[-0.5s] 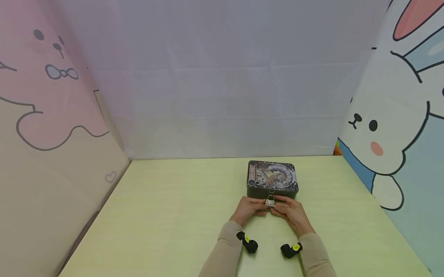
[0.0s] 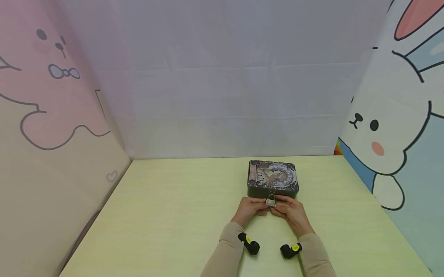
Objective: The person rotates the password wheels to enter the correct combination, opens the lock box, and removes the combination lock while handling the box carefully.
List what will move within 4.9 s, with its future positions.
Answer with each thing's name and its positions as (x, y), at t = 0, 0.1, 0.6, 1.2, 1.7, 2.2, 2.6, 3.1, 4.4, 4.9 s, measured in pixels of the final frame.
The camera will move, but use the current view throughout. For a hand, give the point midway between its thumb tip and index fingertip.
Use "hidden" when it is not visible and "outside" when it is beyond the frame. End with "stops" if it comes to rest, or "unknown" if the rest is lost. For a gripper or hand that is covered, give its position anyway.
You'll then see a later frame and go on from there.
small silver combination padlock: (271, 202) (270, 202) (271, 202) (271, 202) (271, 203) (271, 203) (272, 203) (273, 203) (263, 206) (259, 212)
left hand: (267, 203) (267, 203) (267, 202) (267, 202) (267, 202) (267, 203) (267, 203) (269, 204) (259, 207) (255, 212)
right hand: (274, 201) (274, 201) (275, 202) (276, 201) (276, 201) (276, 201) (277, 201) (277, 202) (268, 205) (263, 209)

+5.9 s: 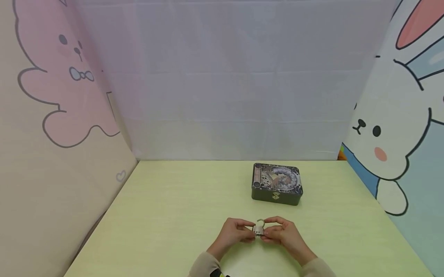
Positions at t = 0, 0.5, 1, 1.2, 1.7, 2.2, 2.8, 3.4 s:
small silver combination padlock: (259, 229) (257, 241) (256, 250) (256, 251) (256, 255) (254, 256) (254, 257) hidden
left hand: (255, 231) (253, 244) (253, 252) (253, 254) (253, 257) stops
right hand: (262, 227) (260, 238) (259, 248) (258, 250) (258, 254) stops

